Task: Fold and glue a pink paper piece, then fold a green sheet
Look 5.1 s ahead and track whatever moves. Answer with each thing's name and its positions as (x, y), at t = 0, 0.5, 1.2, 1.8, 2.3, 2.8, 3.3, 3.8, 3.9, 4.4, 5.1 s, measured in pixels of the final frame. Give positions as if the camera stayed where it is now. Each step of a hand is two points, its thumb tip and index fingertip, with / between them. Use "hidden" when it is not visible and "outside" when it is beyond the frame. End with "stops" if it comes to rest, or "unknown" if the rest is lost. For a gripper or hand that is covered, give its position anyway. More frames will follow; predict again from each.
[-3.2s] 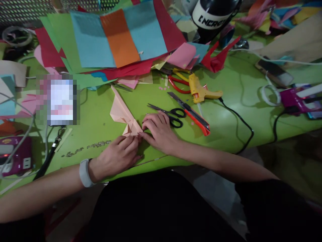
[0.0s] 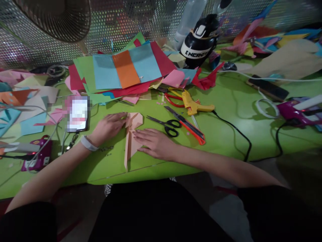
pale pink folded paper: (132, 136) (135, 132) (137, 128) stops
left hand: (123, 125)/(130, 120) (132, 135)/(134, 121) (134, 144)/(134, 121) (134, 142)/(135, 120) (135, 141)/(135, 121) (135, 141)/(136, 120) (136, 141)/(135, 120) (136, 142)/(136, 120) (136, 141)/(136, 121) (139, 145)/(136, 120) (138, 143)/(136, 120)
right hand: (139, 149)/(133, 140) (144, 141)/(135, 133) (138, 158)/(134, 149) (141, 148)/(133, 145) (140, 149)/(136, 148) (142, 152)/(136, 152) (143, 154)/(139, 156) (144, 158)/(141, 157) (143, 157)/(141, 156) (143, 155)/(139, 151) (142, 151)/(140, 150)

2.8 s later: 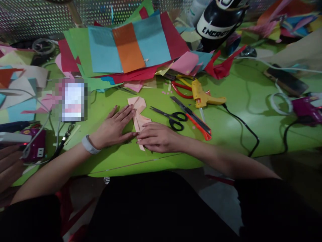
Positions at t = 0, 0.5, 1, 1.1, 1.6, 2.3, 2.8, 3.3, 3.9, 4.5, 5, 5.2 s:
pale pink folded paper: (138, 120) (139, 121) (139, 122) (140, 122) (140, 121) (140, 119) (139, 119) (137, 114) (137, 111) stops
left hand: (136, 134)/(137, 111) (137, 134)/(137, 111) (137, 135)/(137, 111) (137, 134)/(138, 111) (140, 138)/(137, 110) (139, 136)/(137, 110) (139, 136)/(137, 111) (135, 129)/(138, 110) (132, 126)/(138, 108) (135, 124)/(139, 108) stops
right hand: (144, 145)/(137, 145) (144, 148)/(140, 149) (145, 152)/(142, 150) (145, 152)/(143, 150) (145, 150)/(141, 145) (144, 145)/(141, 144) (141, 141)/(139, 140) (137, 129)/(141, 133) (136, 127)/(138, 122) stops

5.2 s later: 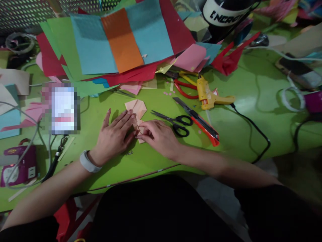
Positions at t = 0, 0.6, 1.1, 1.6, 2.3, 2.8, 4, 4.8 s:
pale pink folded paper: (137, 118) (138, 120) (138, 117) (139, 119) (139, 118) (139, 118) (143, 117) (129, 104)
left hand: (136, 132)/(139, 116) (136, 132)/(138, 117) (135, 132)/(139, 117) (137, 133)/(139, 117) (135, 133)/(138, 115) (145, 164)/(146, 139) (137, 142)/(137, 144) (141, 105)/(139, 103)
right hand: (137, 136)/(138, 129) (139, 149)/(138, 137) (140, 171)/(137, 136) (144, 171)/(138, 138) (145, 172)/(138, 140) (145, 167)/(139, 139) (156, 143)/(146, 139) (162, 122)/(160, 109)

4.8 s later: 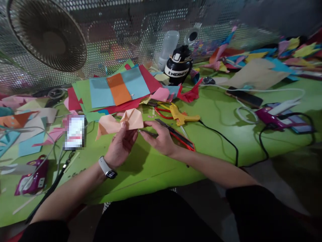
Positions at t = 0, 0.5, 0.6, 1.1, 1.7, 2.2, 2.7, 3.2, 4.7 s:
pale pink folded paper: (121, 123) (123, 127) (123, 128) (126, 130) (127, 132) (127, 132) (127, 131) (127, 127) (135, 136)
left hand: (128, 123)/(128, 122) (130, 127)/(131, 128) (130, 127)/(132, 128) (134, 130)/(135, 131) (136, 133)/(138, 132) (137, 133)/(138, 132) (136, 132)/(136, 130) (137, 133)/(139, 136) (135, 135)/(136, 135)
right hand: (142, 133)/(140, 125) (143, 133)/(142, 129) (143, 134)/(141, 129) (144, 130)/(142, 129) (147, 129)/(144, 131) (144, 132)/(146, 135) (145, 129)/(146, 136) (144, 131)/(146, 135) (144, 127)/(144, 129)

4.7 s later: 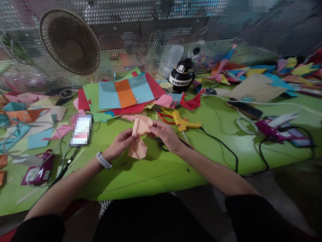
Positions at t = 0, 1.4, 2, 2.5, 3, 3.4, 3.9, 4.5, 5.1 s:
pale pink folded paper: (139, 136) (124, 140) (121, 137) (115, 160) (120, 134) (121, 134) (121, 131) (120, 133) (122, 129)
yellow hot glue gun: (182, 123) (182, 123) (182, 123) (182, 123) (182, 123) (182, 123) (182, 123) (181, 120) (196, 115)
left hand: (139, 135)/(140, 136) (107, 148)/(106, 135) (101, 148)/(96, 134) (103, 141)/(106, 128) (114, 125)/(117, 116) (113, 135)/(112, 134) (111, 133)/(111, 126) (108, 137)/(105, 129) (113, 143)/(111, 142)
right hand: (149, 129)/(148, 130) (144, 142)/(138, 135) (143, 139)/(139, 128) (141, 134)/(137, 135) (132, 132)/(136, 137) (135, 137)/(135, 134) (183, 124)/(179, 121) (188, 127)/(182, 118) (186, 121)/(181, 118)

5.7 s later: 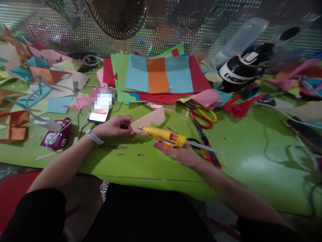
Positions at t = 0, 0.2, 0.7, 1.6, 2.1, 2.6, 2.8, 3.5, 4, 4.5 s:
pale pink folded paper: (148, 120) (151, 123) (152, 126) (152, 126) (151, 126) (149, 125) (149, 121) (145, 115) (140, 119) (139, 129)
yellow hot glue gun: (165, 136) (163, 136) (162, 139) (162, 140) (161, 142) (213, 133) (218, 120) stops
left hand: (137, 136)/(134, 131) (137, 139)/(135, 135) (137, 141)/(136, 138) (136, 142)/(136, 138) (136, 141)/(135, 137) (135, 136)/(133, 132) (134, 133)/(132, 130) (130, 128)/(127, 125) (125, 123)/(122, 123) (120, 111)/(121, 125)
right hand: (153, 145)/(158, 141) (151, 144)/(157, 143) (150, 147)/(156, 146) (151, 147)/(154, 143) (152, 149)/(159, 148) (208, 137)/(209, 130) (216, 129)/(215, 119) (217, 128)/(212, 128) (248, 122)/(240, 121) (209, 129)/(205, 130)

